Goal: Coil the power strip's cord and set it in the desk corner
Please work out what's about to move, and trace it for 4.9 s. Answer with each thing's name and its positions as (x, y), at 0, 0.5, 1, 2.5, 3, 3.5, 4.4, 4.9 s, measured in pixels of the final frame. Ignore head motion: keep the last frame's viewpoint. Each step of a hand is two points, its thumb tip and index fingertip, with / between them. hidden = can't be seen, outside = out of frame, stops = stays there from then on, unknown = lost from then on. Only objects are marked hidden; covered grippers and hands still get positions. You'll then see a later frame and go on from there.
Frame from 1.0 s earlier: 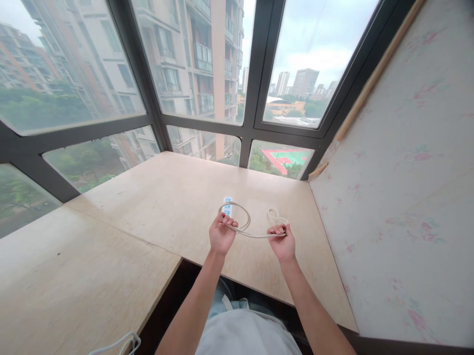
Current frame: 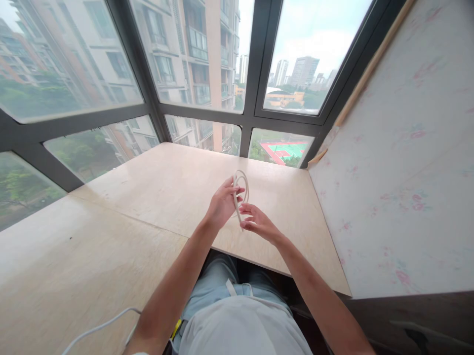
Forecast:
white power strip with cord: (237, 200) (221, 197) (191, 191) (194, 186) (194, 186) (182, 186) (192, 180) (223, 203)
left hand: (239, 188)/(240, 179) (192, 167)/(192, 165) (108, 155)/(110, 150) (148, 212)/(139, 209) (185, 196)/(179, 183) (174, 193)/(171, 187) (191, 191)/(188, 191) (217, 212)/(220, 199)
right hand: (241, 223)/(240, 207) (275, 178)/(269, 182) (315, 175)/(312, 174) (281, 209)/(280, 201) (235, 213)/(231, 200) (248, 197)/(245, 198) (223, 216)/(218, 205) (223, 208)/(216, 192)

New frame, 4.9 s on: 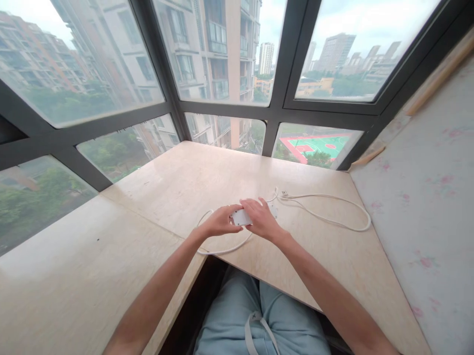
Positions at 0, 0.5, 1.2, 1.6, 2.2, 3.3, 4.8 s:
white power strip with cord: (248, 216) (283, 205) (277, 226) (271, 230) (258, 240) (292, 217) (269, 233)
left hand: (241, 228)/(244, 211) (237, 208)/(234, 197) (262, 236)/(251, 216) (260, 246)/(251, 221) (260, 235)/(257, 213) (249, 212)/(253, 214) (271, 239)/(260, 229)
right hand: (247, 222)/(239, 202) (272, 210)/(274, 202) (286, 221)/(284, 206) (281, 229)/(280, 210) (278, 247)/(284, 211) (308, 211)/(316, 202) (289, 229)/(301, 206)

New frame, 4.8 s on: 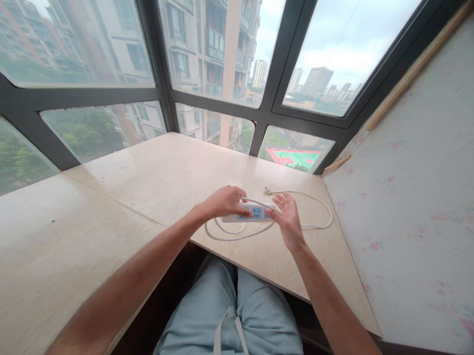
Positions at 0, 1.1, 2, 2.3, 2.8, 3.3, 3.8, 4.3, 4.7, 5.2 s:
white power strip with cord: (250, 213) (279, 209) (364, 167) (314, 195) (283, 216) (274, 218) (272, 229) (270, 224) (272, 219) (271, 216)
left hand: (252, 216)/(242, 209) (231, 194)/(244, 204) (249, 146)/(243, 162) (276, 132)/(274, 150) (255, 184)/(260, 189) (271, 224)/(265, 213) (267, 235)/(264, 217) (267, 227)/(258, 218) (269, 224)/(253, 220) (255, 206)/(260, 215)
right hand: (269, 208)/(281, 192) (284, 203)/(278, 210) (377, 171)/(358, 171) (317, 195)/(307, 197) (293, 214)/(293, 207) (280, 215)/(287, 213) (300, 199)/(297, 210) (296, 206)/(295, 201) (279, 222)/(279, 207) (274, 214)/(275, 203)

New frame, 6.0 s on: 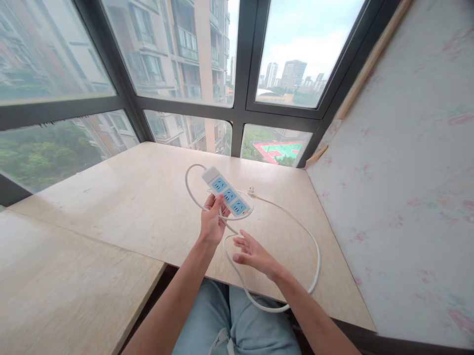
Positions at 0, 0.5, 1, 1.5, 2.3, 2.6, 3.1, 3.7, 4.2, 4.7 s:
white power strip with cord: (226, 193) (215, 213) (221, 233) (223, 234) (219, 237) (212, 231) (206, 220) (217, 217) (223, 214) (225, 228)
left hand: (224, 194)/(223, 191) (211, 213)/(211, 212) (215, 230)/(218, 229) (219, 229)/(223, 225) (220, 232)/(217, 221) (216, 225)/(214, 219) (211, 214)/(209, 215) (217, 211)/(206, 218) (218, 209)/(209, 222) (200, 219)/(205, 222)
right hand: (234, 256)/(238, 229) (259, 256)/(254, 261) (246, 263)/(243, 256) (236, 239)/(233, 236) (233, 167)/(235, 167) (233, 159)/(230, 157) (235, 153)/(230, 150) (233, 199)/(229, 199) (226, 230)/(226, 213) (240, 237)/(231, 225)

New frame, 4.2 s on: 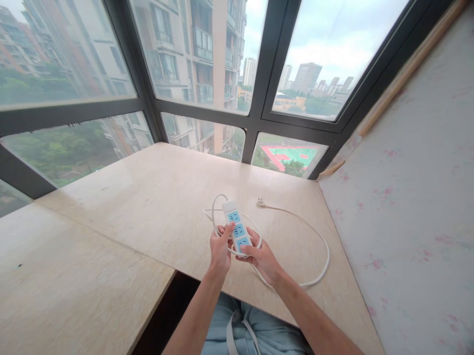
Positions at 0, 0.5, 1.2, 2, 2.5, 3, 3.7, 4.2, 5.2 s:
white power strip with cord: (238, 229) (238, 241) (243, 237) (242, 232) (240, 232) (223, 229) (206, 227) (219, 198) (206, 178)
left hand: (234, 224)/(223, 235) (213, 229)/(217, 232) (218, 231)/(222, 240) (225, 233)/(227, 234) (237, 242)/(239, 240) (226, 236)/(225, 231) (211, 232)/(206, 227) (219, 202)/(223, 198) (208, 174)/(207, 171)
right hand: (242, 247)/(240, 227) (254, 255)/(244, 240) (261, 232)/(260, 232) (261, 220)/(257, 219) (259, 217)/(257, 213) (265, 243)/(266, 232) (313, 248)/(317, 241) (237, 268)/(233, 261) (274, 240)/(269, 234)

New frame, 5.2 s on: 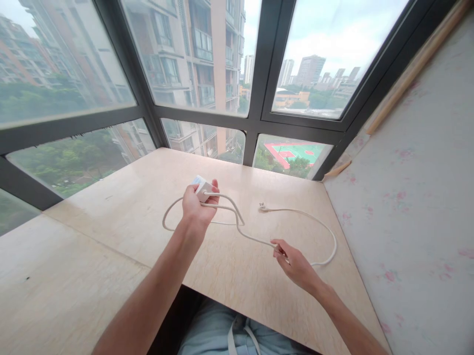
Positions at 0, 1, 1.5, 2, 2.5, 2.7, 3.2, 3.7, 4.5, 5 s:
white power strip with cord: (202, 188) (206, 219) (213, 233) (200, 253) (208, 253) (206, 244) (201, 295) (186, 341) (243, 258) (254, 251)
left hand: (202, 185)/(202, 182) (205, 217)/(206, 208) (199, 235)/(226, 238) (238, 199)/(233, 193) (226, 163)/(212, 180) (178, 153)/(181, 174) (188, 211)/(196, 226) (87, 31)/(198, 96) unknown
right hand: (275, 251)/(270, 245) (245, 235)/(247, 235) (246, 197)/(261, 201) (247, 198)/(263, 204) (277, 171)/(298, 185) (302, 172)/(312, 190) (301, 142)/(315, 172) outside/(333, 35) (323, 116)/(324, 146) (403, 37)/(374, 103)

